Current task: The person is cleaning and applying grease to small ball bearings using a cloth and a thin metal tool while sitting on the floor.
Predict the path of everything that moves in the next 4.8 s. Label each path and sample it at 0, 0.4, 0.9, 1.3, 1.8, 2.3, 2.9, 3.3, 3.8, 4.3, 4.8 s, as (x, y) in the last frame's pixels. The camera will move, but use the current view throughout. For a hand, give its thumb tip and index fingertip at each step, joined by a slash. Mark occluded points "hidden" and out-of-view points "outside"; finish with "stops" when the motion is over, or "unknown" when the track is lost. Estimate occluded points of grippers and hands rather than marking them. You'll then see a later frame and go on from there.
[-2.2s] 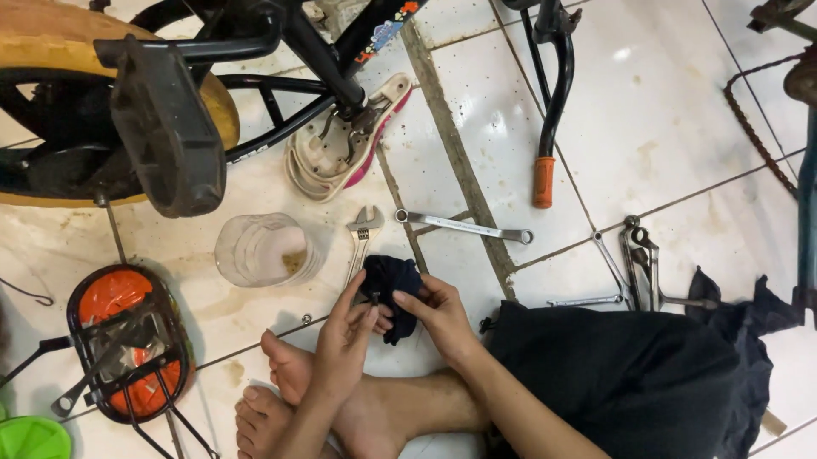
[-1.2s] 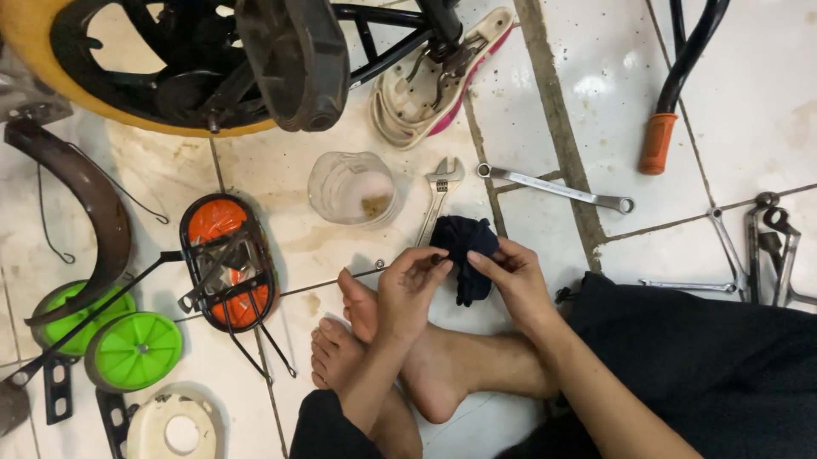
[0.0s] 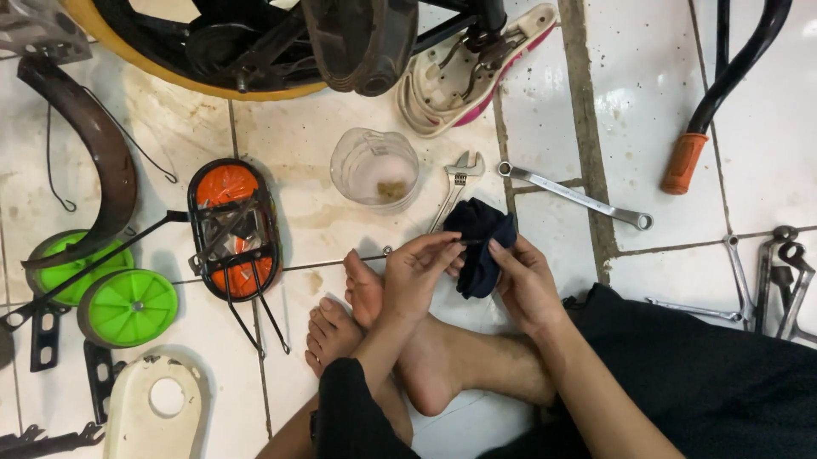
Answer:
small dark metal bolt: (470, 242) (470, 233) (471, 248) hidden hidden hidden (472, 250) (465, 250) (450, 249) hidden hidden
left hand: (459, 246)/(459, 236) (457, 246)/(458, 234) (468, 254)/(470, 243) (474, 260)/(470, 243) (469, 253)/(469, 248) (465, 254)/(469, 257) (459, 253)/(462, 250) (450, 249)/(453, 240) (451, 251)/(454, 238) (454, 253)/(465, 234) (460, 258)/(466, 240)
right hand: (492, 243)/(488, 227) (490, 245)/(486, 228) (486, 251)/(488, 230) (485, 249)/(489, 230) (485, 250)/(490, 227) (480, 257)/(484, 241) (503, 241)/(503, 229) (500, 240)/(498, 229) (466, 261)/(475, 248) (468, 261)/(481, 256) (469, 257)/(481, 254)

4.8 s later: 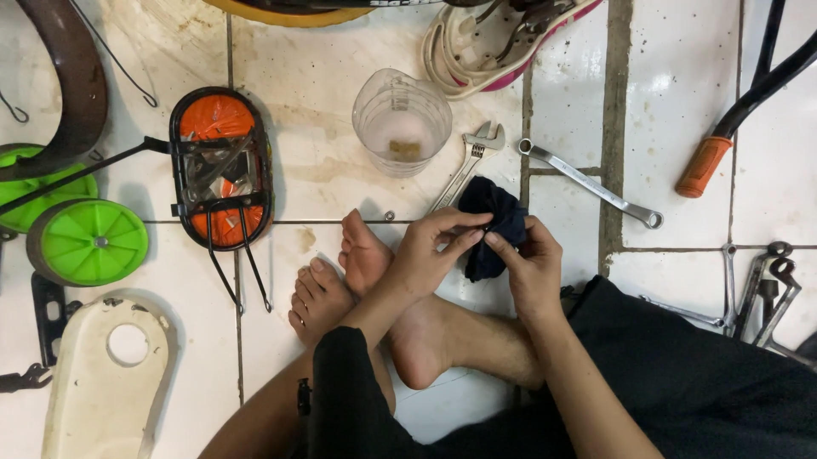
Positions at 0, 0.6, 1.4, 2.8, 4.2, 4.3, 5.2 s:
left hand: (481, 232)/(490, 213) (482, 233)/(488, 219) (478, 241)/(481, 208) (477, 242)/(477, 215) (472, 221)/(476, 216) (473, 223)/(476, 216) (479, 232)/(475, 223)
right hand: (487, 233)/(500, 231) (486, 235)/(497, 231) (496, 232)/(497, 228) (485, 235)/(493, 220) (490, 229)/(494, 212) (493, 229)/(495, 210) (502, 220)/(490, 212)

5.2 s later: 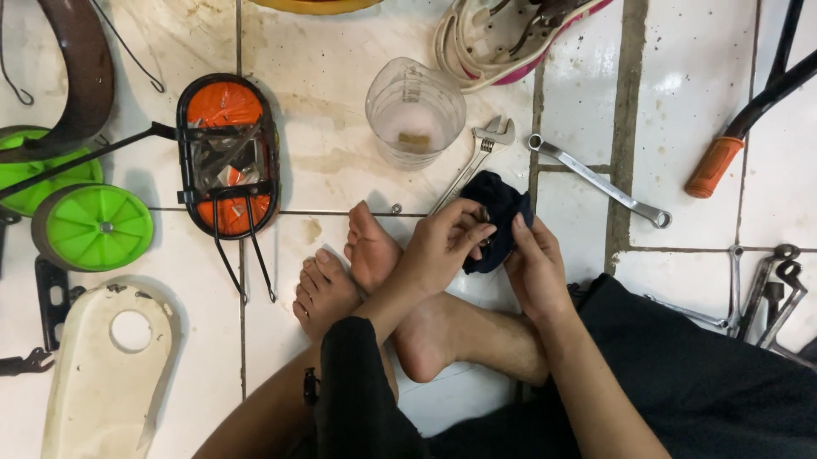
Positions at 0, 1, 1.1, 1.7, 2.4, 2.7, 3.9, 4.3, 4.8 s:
small dark metal bolt: (485, 219) (498, 217) (496, 205) hidden hidden (481, 219) (474, 220) (484, 230) (485, 222)
left hand: (491, 226)/(487, 217) (477, 214)/(493, 224) (478, 214)/(491, 217) (489, 218)/(493, 229) (475, 210)/(476, 242) (468, 200)/(476, 236) (463, 206)/(474, 199) (479, 215)/(485, 209) (474, 208)/(482, 201)
right hand: (515, 215)/(502, 206) (512, 234)/(508, 219) (518, 237)/(512, 224) (507, 235)/(501, 213) (510, 225)/(506, 203) (503, 225)/(501, 208) (518, 220)/(515, 205) (499, 227)/(495, 216) (519, 219)/(506, 208)

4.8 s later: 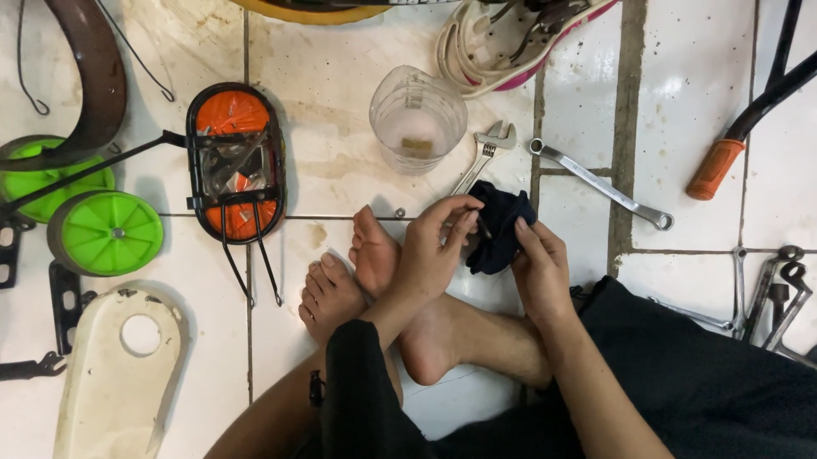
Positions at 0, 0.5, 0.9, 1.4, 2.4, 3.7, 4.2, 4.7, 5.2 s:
dark navy cloth: (500, 224) (496, 230) (499, 226) (495, 226) (494, 226) (491, 230) (493, 228) (489, 226) (485, 230)
small dark metal bolt: (484, 226) (488, 221) (493, 224) (490, 223) hidden hidden hidden (501, 226) (494, 224)
left hand: (473, 212)/(480, 205) (487, 222)/(488, 212) (501, 239)/(489, 214) (495, 231)/(485, 213) (482, 229)/(486, 216) (481, 231)/(486, 201) (481, 226)/(479, 194) (492, 238)/(481, 194) (482, 222)/(494, 209)
right hand: (518, 222)/(504, 212) (500, 234)/(495, 216) (494, 238)/(501, 218) (486, 240)/(498, 222) (492, 240)/(498, 220) (493, 238)/(524, 218) (491, 233)/(493, 212) (512, 230)/(503, 221) (497, 233)/(497, 228)

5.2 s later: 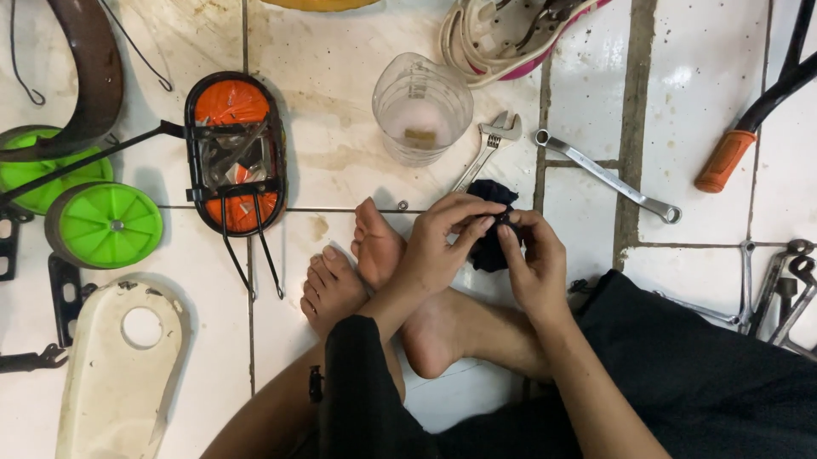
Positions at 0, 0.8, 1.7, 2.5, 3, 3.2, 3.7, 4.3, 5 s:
small dark metal bolt: (502, 218) (495, 221) (494, 222) (475, 207) (491, 218) (489, 218) (486, 218) stops
left hand: (489, 216)/(502, 203) (499, 229)/(498, 207) (486, 214)/(488, 203) (468, 199)/(478, 191) (489, 224)/(488, 201) (485, 220)/(484, 203) (483, 221)/(479, 203) (483, 220)/(468, 220) (483, 221)/(469, 223)

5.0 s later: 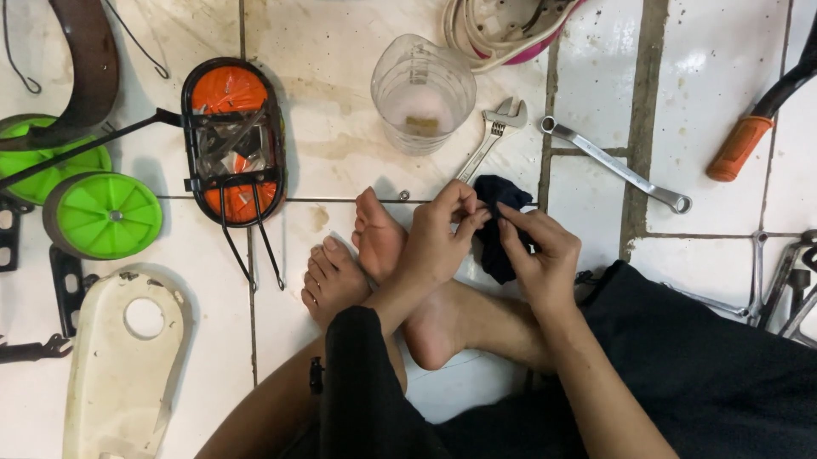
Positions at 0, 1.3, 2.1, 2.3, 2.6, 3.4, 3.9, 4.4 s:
left hand: (486, 210)/(471, 213) (477, 205)/(471, 219) (477, 208)/(472, 220) (477, 205)/(471, 218) (473, 207)/(468, 216) (481, 206)/(483, 208) (482, 203)/(480, 198) (486, 210)/(491, 199)
right hand: (502, 219)/(501, 207) (502, 219)/(501, 202) (502, 218)/(500, 205) (501, 218)/(500, 204) (495, 222)/(493, 208) (519, 205)/(512, 194) (507, 212)/(501, 196) (513, 208)/(511, 195)

